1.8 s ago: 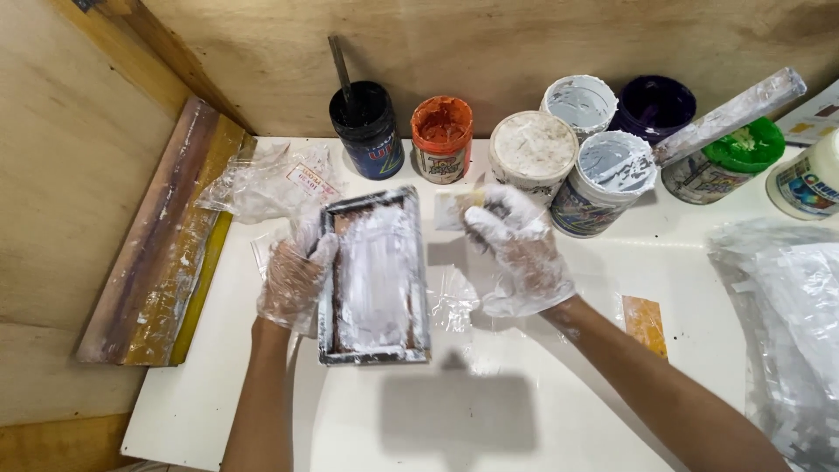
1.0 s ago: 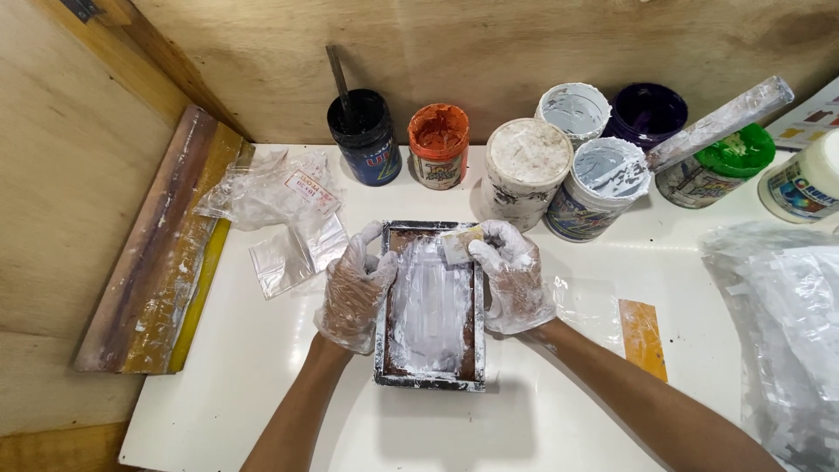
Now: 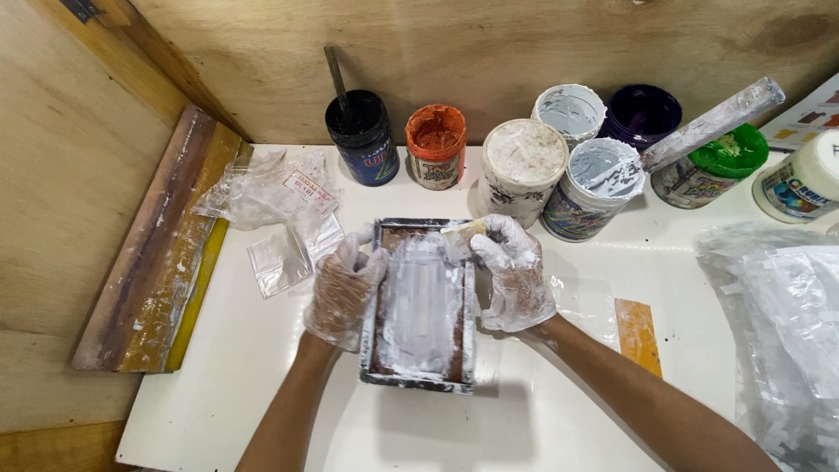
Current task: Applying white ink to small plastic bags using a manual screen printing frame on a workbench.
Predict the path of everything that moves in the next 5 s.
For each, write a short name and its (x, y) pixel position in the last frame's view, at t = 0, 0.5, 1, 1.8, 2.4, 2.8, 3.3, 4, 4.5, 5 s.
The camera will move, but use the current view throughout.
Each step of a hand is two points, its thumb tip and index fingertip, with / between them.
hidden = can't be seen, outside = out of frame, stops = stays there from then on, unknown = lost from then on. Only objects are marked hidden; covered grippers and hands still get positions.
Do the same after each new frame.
small screen printing frame with white ink: (419, 305) (345, 263) (392, 296) (403, 298) (392, 288) (367, 273) (400, 289) (403, 291) stops
small ink-stained squeegee: (463, 240) (472, 229) (451, 247) (439, 255) (459, 243) (467, 239) (455, 247) (443, 252) (440, 257) (436, 263)
left hand: (385, 253)/(378, 235) (313, 222)/(299, 208) (354, 242)/(342, 234) (380, 248)/(366, 248) (363, 246)/(357, 237) (343, 227)/(337, 230) (366, 226)/(339, 246) (292, 256)/(323, 227) (349, 270)/(357, 243) (384, 249)/(372, 248)
right hand: (470, 232)/(471, 226) (486, 226)/(484, 220) (461, 238)/(459, 235) (439, 249)/(437, 244) (470, 236)/(462, 233) (473, 232)/(466, 233) (464, 237)/(456, 237) (453, 239)/(444, 236) (445, 243)/(436, 244) (452, 260)/(437, 259)

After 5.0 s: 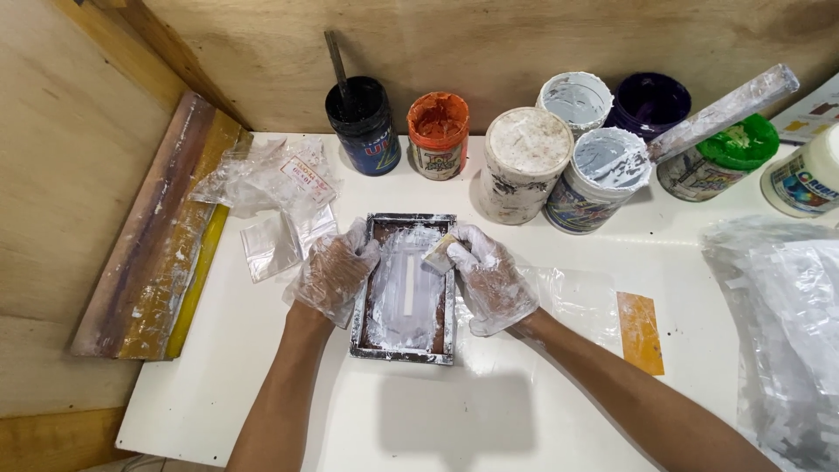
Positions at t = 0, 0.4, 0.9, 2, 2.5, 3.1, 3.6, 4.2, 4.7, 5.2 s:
small screen printing frame with white ink: (406, 287) (408, 287) (407, 286) (339, 246) (344, 246) (407, 284) (402, 285) stops
small ink-stained squeegee: (439, 253) (443, 243) (443, 212) (429, 248) (424, 253) (444, 232) (433, 244) (398, 240) (401, 254) (402, 308)
left hand: (386, 238)/(373, 237) (366, 245)/(363, 230) (376, 239)/(363, 233) (299, 208)/(289, 197) (295, 219)/(295, 217) (362, 228)/(353, 222) (366, 232)/(362, 228) (370, 239)/(374, 238) (373, 238)/(379, 240) (337, 226)/(325, 227)
right hand: (455, 251)/(440, 249) (446, 232)/(439, 236) (453, 203)/(453, 201) (437, 233)/(424, 231) (436, 292)/(431, 258) (455, 219)/(450, 217) (438, 231)/(433, 233) (410, 242)/(402, 236) (419, 258)/(418, 268) (408, 331)/(422, 331)

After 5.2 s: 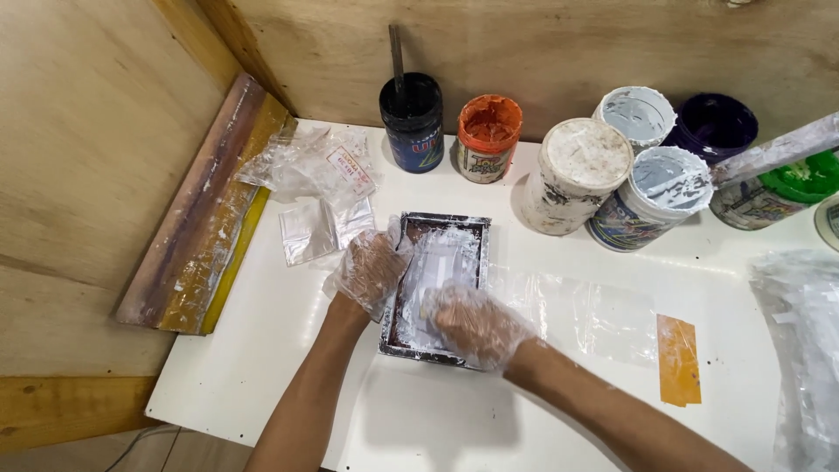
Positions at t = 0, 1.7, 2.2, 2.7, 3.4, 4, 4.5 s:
small screen printing frame with white ink: (435, 286) (436, 286) (436, 288) (406, 264) (378, 252) (434, 289) (433, 289)
small ink-stained squeegee: (431, 309) (435, 326) (516, 248) (520, 251) (528, 248) (516, 253) (511, 260)
left hand: (381, 221)/(369, 221) (408, 235)/(404, 240) (393, 232)/(382, 229) (315, 224)/(318, 225) (348, 211)/(336, 227) (400, 247)/(388, 222) (406, 247)/(388, 228)
right hand: (436, 332)/(450, 334) (439, 329)/(447, 347) (519, 336)/(511, 256) (522, 298)/(526, 247) (540, 290)/(529, 248) (533, 241)/(528, 246) (525, 279)/(517, 270)

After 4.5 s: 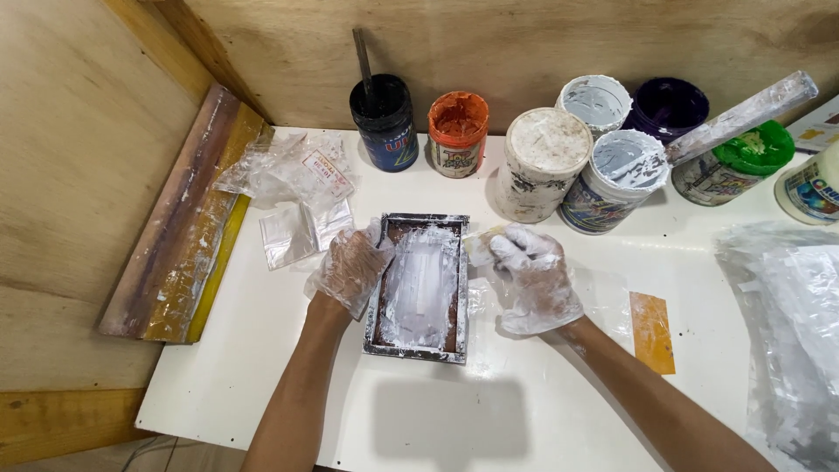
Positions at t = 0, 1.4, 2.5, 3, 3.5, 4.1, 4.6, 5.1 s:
small screen printing frame with white ink: (418, 286) (416, 284) (353, 244) (349, 240) (354, 244) (455, 311) (384, 258) (337, 240)
small ink-stained squeegee: (482, 248) (482, 240) (457, 257) (462, 255) (477, 246) (515, 230) (525, 260) (503, 250)
left hand: (389, 246)/(370, 229) (380, 241)/(373, 225) (305, 222)/(311, 226) (301, 221)/(308, 227) (317, 203)/(304, 211) (348, 241)/(370, 256) (262, 267)/(322, 248) (294, 220)/(293, 218)
right hand: (497, 265)/(488, 257) (482, 288)/(489, 233) (466, 347)/(448, 274) (470, 298)/(469, 271) (487, 240)/(484, 239) (529, 262)/(518, 217) (591, 330)/(522, 255) (557, 319)/(519, 254)

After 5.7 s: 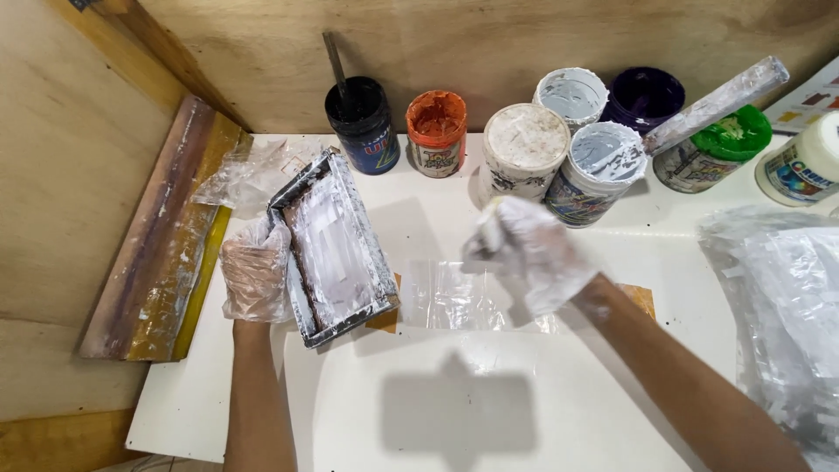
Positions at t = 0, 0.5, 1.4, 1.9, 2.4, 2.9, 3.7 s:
small screen printing frame with white ink: (333, 250) (347, 257) (341, 254) (406, 283) (439, 292) stops
small ink-stained squeegee: (484, 229) (577, 255) (433, 250) (483, 226) (467, 238) (464, 241) (443, 242)
left hand: (250, 232)/(242, 246) (295, 229)/(288, 248) (300, 231)/(288, 228) (355, 240)/(352, 250) (401, 244)/(391, 256) (407, 245)/(396, 252) (409, 240)/(396, 260)
right hand: (490, 211)/(485, 238) (609, 295)/(578, 249) (433, 237)/(437, 253) (489, 216)/(487, 214) (491, 273)/(468, 232) (465, 244)/(461, 235) (447, 252)/(442, 251)

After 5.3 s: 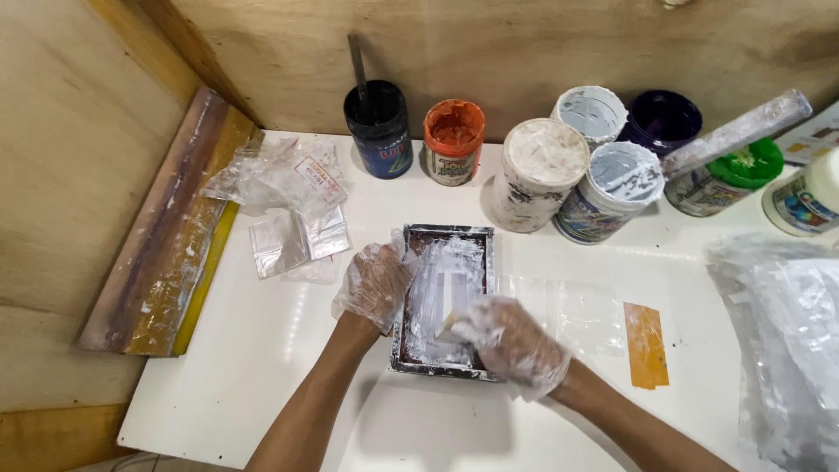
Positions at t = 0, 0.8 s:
small ink-stained squeegee: (452, 326) (450, 275)
right hand: (462, 349)/(457, 335) (462, 287)/(457, 290)

